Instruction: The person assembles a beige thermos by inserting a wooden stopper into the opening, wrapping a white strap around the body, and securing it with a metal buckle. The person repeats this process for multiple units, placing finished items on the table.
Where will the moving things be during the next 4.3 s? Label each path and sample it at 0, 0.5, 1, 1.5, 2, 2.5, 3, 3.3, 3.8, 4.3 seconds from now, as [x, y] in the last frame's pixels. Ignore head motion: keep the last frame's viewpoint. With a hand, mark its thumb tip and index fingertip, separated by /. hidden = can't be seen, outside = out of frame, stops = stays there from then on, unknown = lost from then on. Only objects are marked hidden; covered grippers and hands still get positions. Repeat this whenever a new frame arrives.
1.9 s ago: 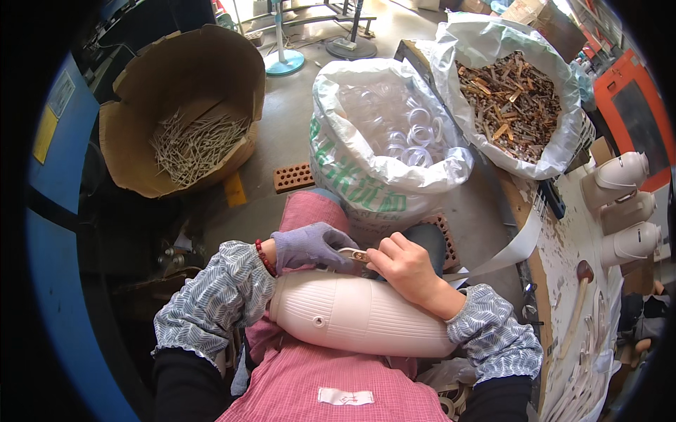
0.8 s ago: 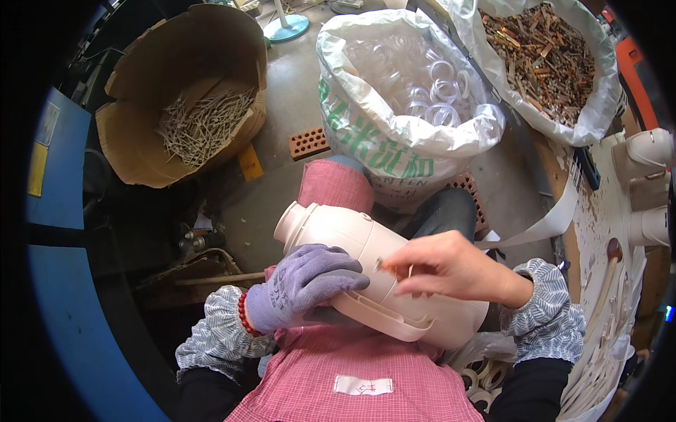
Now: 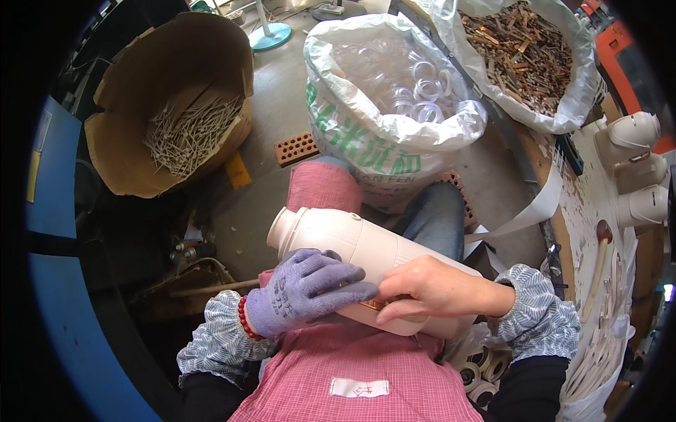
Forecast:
beige thermos body: [375, 269] [467, 278] [525, 236] [520, 240] [461, 232] [407, 202] [393, 185] [385, 187] [380, 240] [388, 202]
copper-colored trim strip: hidden [493, 258] [555, 202] [526, 185] [499, 171] [417, 134] [352, 117] hidden hidden hidden
wooden-handled mallet: [601, 251] [601, 251] [592, 230] [568, 203] [598, 218] stops
round beige base cap: hidden hidden hidden hidden hidden [512, 357] [508, 190] [507, 185] [501, 261] [524, 217]
left hand: [339, 315]/[366, 286] [386, 248]/[400, 196] [497, 142]/[500, 141] [491, 148]/[507, 143] [423, 131]/[433, 117] [320, 146]/[333, 132] [253, 184]/[261, 175] [261, 195]/[268, 184] [291, 164]/[307, 165] [257, 171]/[273, 170]
right hand: [381, 324]/[380, 306] [497, 274]/[495, 248] [589, 224]/[603, 225] [564, 206]/[570, 198] [469, 362]/[466, 366] [500, 368]/[513, 362] [497, 214]/[515, 185] [492, 225]/[510, 196] [453, 330]/[480, 302] [481, 278]/[508, 256]

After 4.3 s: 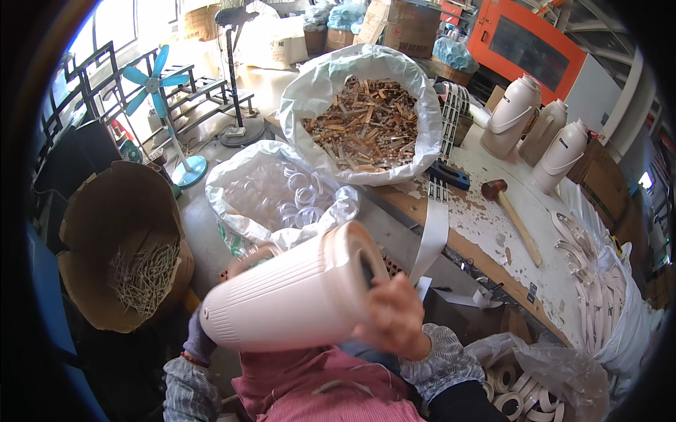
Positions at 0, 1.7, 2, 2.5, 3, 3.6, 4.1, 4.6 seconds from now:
beige thermos body: [287, 298] [371, 291] [337, 337] [306, 346] [336, 366] [307, 348] [516, 151] [562, 181]
curved beige carry handle: hidden [566, 238] [500, 187] [302, 231] [286, 264] [244, 275] [468, 110] [508, 135]
left hand: [202, 301]/[213, 298] [346, 298]/[339, 289] [359, 393]/[342, 384] [307, 403]/[296, 365] [288, 341]/[300, 334] [249, 328]/[259, 324] [296, 306]/[305, 282] [430, 259]/[425, 255]
right hand: [347, 325]/[356, 302] [559, 266]/[563, 262] [520, 236]/[504, 250] [352, 289]/[337, 276] [356, 321]/[341, 308] [341, 296]/[320, 277] [549, 168]/[558, 162] [508, 183]/[526, 167]

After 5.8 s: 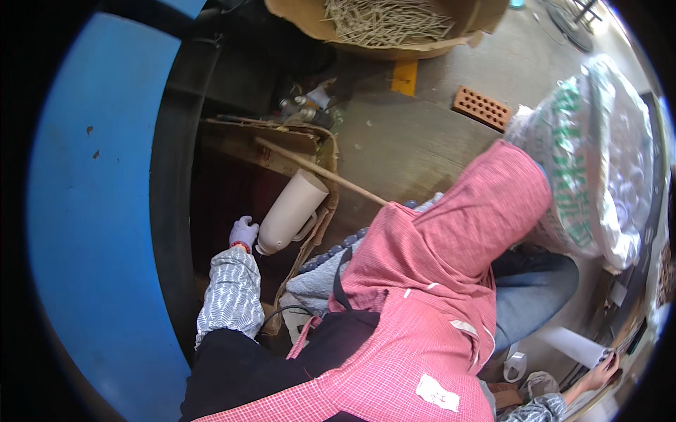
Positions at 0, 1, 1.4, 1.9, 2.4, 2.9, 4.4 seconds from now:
beige thermos body: [290, 212] [483, 180] [547, 259] [551, 257] [554, 257] [578, 236] hidden
long white strip of labels: [579, 347] [613, 347] stops
left hand: [258, 222]/[251, 213] [413, 300]/[417, 291] [540, 281]/[578, 284] [552, 251]/[586, 229] [600, 193]/[614, 175] unknown
right hand: [613, 355]/[617, 353] [619, 317]/[652, 293] [551, 297]/[583, 283] [588, 261]/[584, 263] [576, 246]/[588, 256] [597, 275]/[594, 257] unknown

